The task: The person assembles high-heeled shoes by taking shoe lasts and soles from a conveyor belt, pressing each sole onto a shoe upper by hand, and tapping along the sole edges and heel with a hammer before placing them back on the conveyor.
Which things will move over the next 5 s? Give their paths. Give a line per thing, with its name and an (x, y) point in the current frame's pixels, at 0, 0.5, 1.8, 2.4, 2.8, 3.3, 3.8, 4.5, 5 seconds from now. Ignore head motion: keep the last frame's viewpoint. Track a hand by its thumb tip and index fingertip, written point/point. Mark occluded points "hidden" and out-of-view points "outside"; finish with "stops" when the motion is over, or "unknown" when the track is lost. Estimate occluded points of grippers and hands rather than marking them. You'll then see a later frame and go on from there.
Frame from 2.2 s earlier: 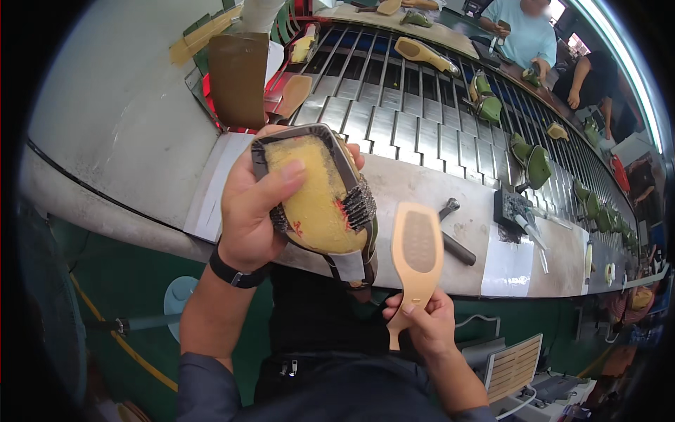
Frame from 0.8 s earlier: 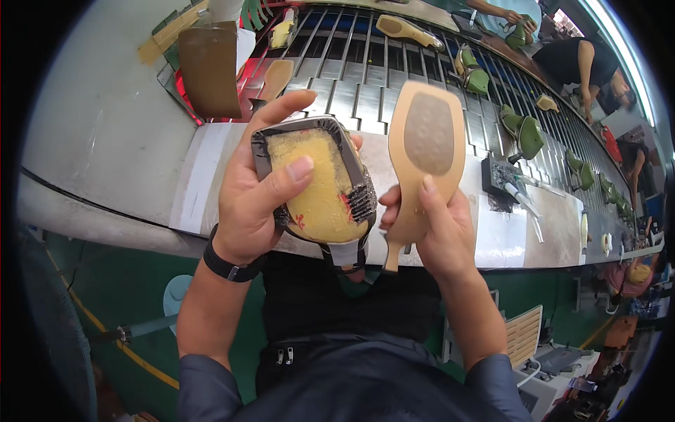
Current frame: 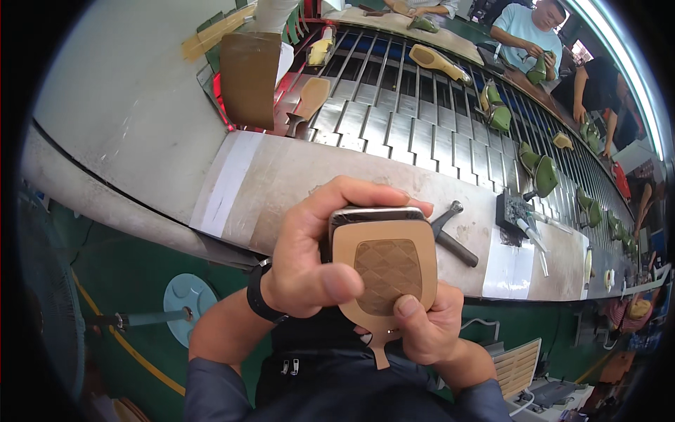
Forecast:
green shoe last with silver rhinestone upper: (371, 216) (371, 216) (357, 229) (378, 253) (348, 196) (303, 257) (295, 239) (294, 234) (349, 217)
tan sole with heel: (384, 283) (384, 274) (409, 235) (433, 226) (353, 271) (269, 297) (255, 271) (250, 267) (327, 239)
left hand: (338, 275)/(397, 190) (379, 309)/(395, 192) (341, 123)/(409, 138) (423, 171)/(435, 130) (295, 180)/(359, 175) (263, 232)/(259, 216) (249, 208)/(232, 193) (219, 196)/(210, 186) (233, 210)/(303, 159)
right hand: (392, 293)/(365, 297) (397, 289)/(365, 288) (429, 235)/(393, 236) (452, 226)/(414, 223) (370, 294)/(358, 288) (288, 323)/(295, 308) (285, 295)/(304, 295) (291, 276)/(305, 276) (348, 257)/(371, 211)

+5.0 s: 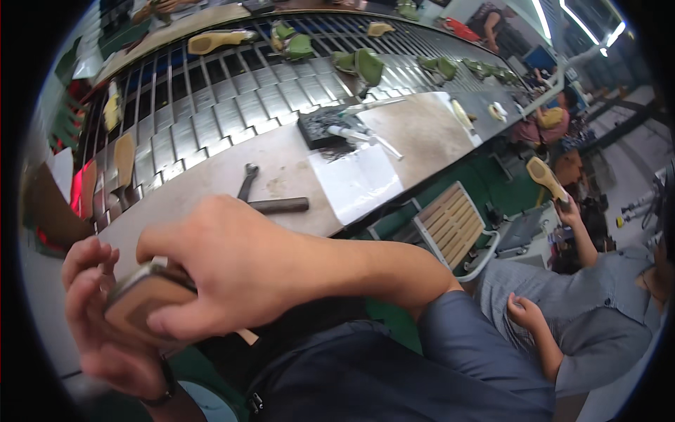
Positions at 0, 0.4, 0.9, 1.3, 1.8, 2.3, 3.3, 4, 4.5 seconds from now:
green shoe last with silver rhinestone upper: (148, 276) (161, 285) (161, 334) (140, 324) (138, 324) (159, 316) (174, 309) (171, 309) (137, 316)
tan sole with heel: (148, 306) (193, 296) (182, 335) (170, 346) (167, 346) (172, 306) (182, 295) (178, 296) (159, 329)
left hand: (91, 342)/(98, 263) (108, 305)/(126, 275) (97, 275)/(146, 254) (88, 309)/(144, 263) (87, 316)/(140, 269) (110, 231)/(133, 227) (122, 223)/(139, 224) (119, 224)/(136, 225) (127, 359)/(113, 331)
right hand: (168, 307)/(162, 254) (240, 277)/(233, 264) (160, 305)/(131, 282) (157, 314)/(136, 304) (154, 315)/(132, 303) (137, 266)/(124, 252) (156, 289)/(187, 278) (167, 305)/(185, 281) (171, 316)/(139, 278)

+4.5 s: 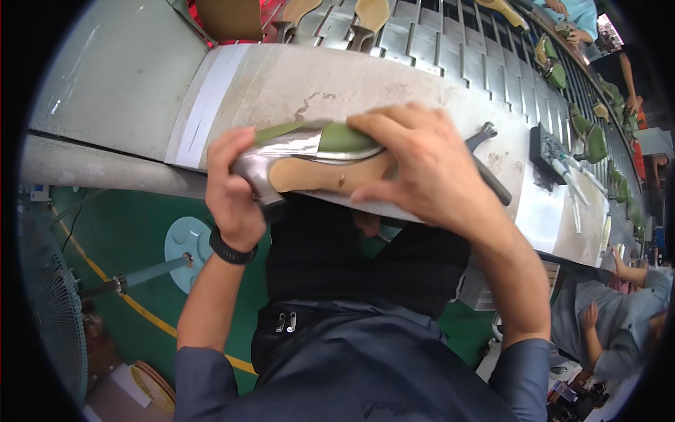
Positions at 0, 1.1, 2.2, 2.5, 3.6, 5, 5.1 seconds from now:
green shoe last with silver rhinestone upper: (322, 142) (325, 124) (344, 124) (397, 147) (411, 157) (378, 155) (378, 156)
tan sole with heel: (337, 177) (328, 165) (377, 139) (416, 158) (431, 157) (383, 192) (379, 193)
dark metal cobbler's hammer: (483, 164) (483, 164) (483, 164) (469, 156) (510, 145) (425, 244) (417, 248)
left hand: (249, 170)/(252, 128) (305, 165)/(291, 163) (353, 154)/(338, 82) (416, 169)/(421, 89) (413, 186)/(447, 100) (390, 167)/(394, 114) (390, 165)/(392, 121)
right hand: (364, 178)/(366, 114) (341, 158)/(353, 141) (452, 151)/(463, 122) (472, 176)/(469, 140) (472, 146)/(475, 123) (398, 219)/(414, 191) (393, 221)/(409, 195)

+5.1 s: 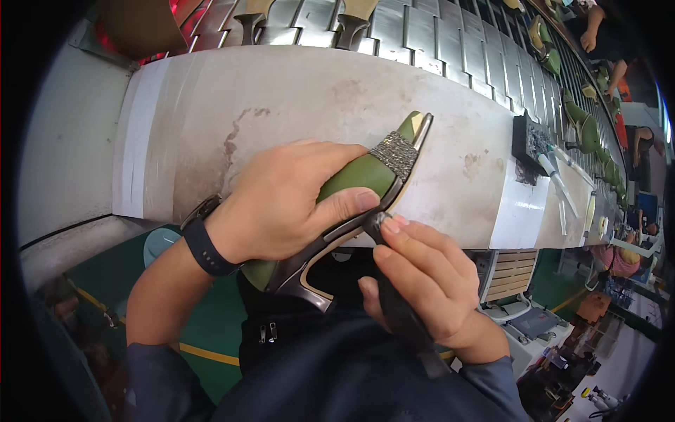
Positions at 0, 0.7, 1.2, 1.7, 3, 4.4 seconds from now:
green shoe last with silver rhinestone upper: (348, 190) (341, 185) (361, 182) (326, 96) (258, 182) (250, 186)
tan sole with heel: (353, 234) (364, 216) (382, 192) (419, 138) (302, 184) (293, 181)
dark metal cobbler's hammer: (399, 301) (365, 301) (488, 181) (465, 156) (391, 266) (366, 297)
left hand: (363, 202)/(362, 143) (357, 192)/(352, 148) (374, 211)/(374, 127) (446, 239)/outside (319, 242)/(279, 220) (290, 248)/(285, 240)
right hand: (371, 266)/(386, 242) (319, 289)/(315, 256) (449, 150)/(448, 133) (446, 118)/(436, 115) (366, 252)/(356, 233) (343, 302)/(341, 264)

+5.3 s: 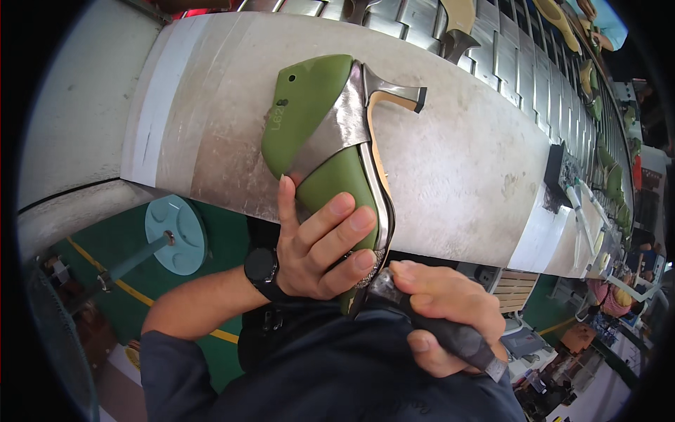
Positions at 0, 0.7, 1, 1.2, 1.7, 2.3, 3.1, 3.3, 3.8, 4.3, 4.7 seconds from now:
green shoe last with silver rhinestone upper: (332, 169) (329, 166) (341, 160) (331, 163) (332, 156) (329, 159) (325, 168) (321, 161) (328, 167) (322, 163) (319, 163)
tan sole with heel: (382, 169) (387, 166) (394, 155) (386, 154) (382, 153) (378, 177) (376, 170) (370, 172) (374, 187) stops
dark metal cobbler's hammer: (441, 322) (431, 337) (396, 367) (484, 380) (550, 345) (461, 303) (481, 140) (471, 120) (459, 123) (440, 74) (442, 100)
left hand: (365, 257)/(375, 249) (362, 246)/(368, 240) (386, 252)/(378, 227) (382, 250)/(369, 229) (389, 253)/(368, 225) (363, 253)/(367, 241) (380, 259)/(360, 249) (364, 248)/(352, 229) (319, 238)/(337, 74) (317, 239)/(339, 83) (313, 235)/(332, 75)
right hand: (400, 332)/(414, 296) (388, 329)/(399, 296) (351, 360)/(351, 333) (484, 391)/(489, 346) (568, 373)/(576, 289) (418, 316)/(433, 271) (433, 149)/(417, 137) (420, 84)/(412, 69) (483, 74)/(455, 89) (453, 21)/(430, 44) (461, 46)/(437, 66)

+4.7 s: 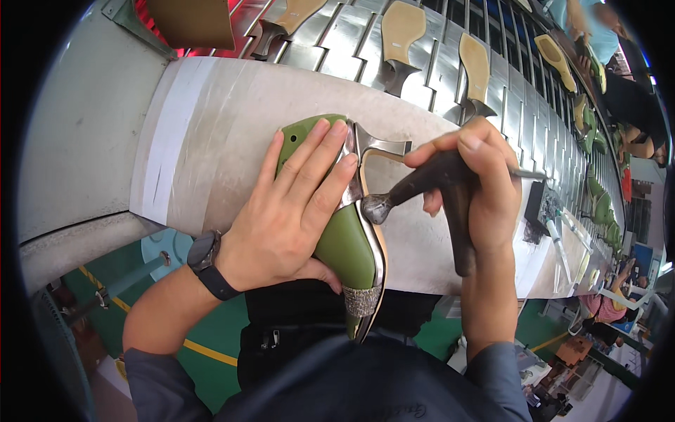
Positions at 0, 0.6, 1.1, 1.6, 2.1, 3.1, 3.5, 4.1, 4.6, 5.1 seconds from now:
green shoe last with silver rhinestone upper: (337, 216) (330, 197) (472, 123) (510, 78) (515, 88) stops
tan sole with heel: (380, 232) (369, 201) (414, 174) (457, 149) (495, 126) stops
dark metal cobbler's hammer: (448, 179) (469, 214) stops
tan sole with heel: (401, 40) (401, 40) (401, 40) (401, 40) (426, 42) (450, 75) (460, 90) (436, 170) (429, 146) (429, 148)
green shoe last with silver rhinestone upper: hidden outside outside outside outside outside outside (282, 269) (292, 244) outside
left hand: (330, 277)/(357, 149) (331, 275)/(386, 248) (408, 181)/(407, 135) (364, 246)/(376, 217) (389, 136)/(399, 138) outside (320, 56)/outside (248, 264)/(234, 229) (310, 197)/(295, 120) (288, 310)/(264, 141)
right hand: (468, 131)/(446, 147) (455, 256)/(458, 223) (463, 236)/(524, 172) (506, 90)/(539, 81) (429, 72)/(436, 77) (444, 114)/(425, 99) (463, 97)/(437, 89) (483, 204)/(485, 175) (398, 171)/(417, 212) (419, 195)/(431, 183)

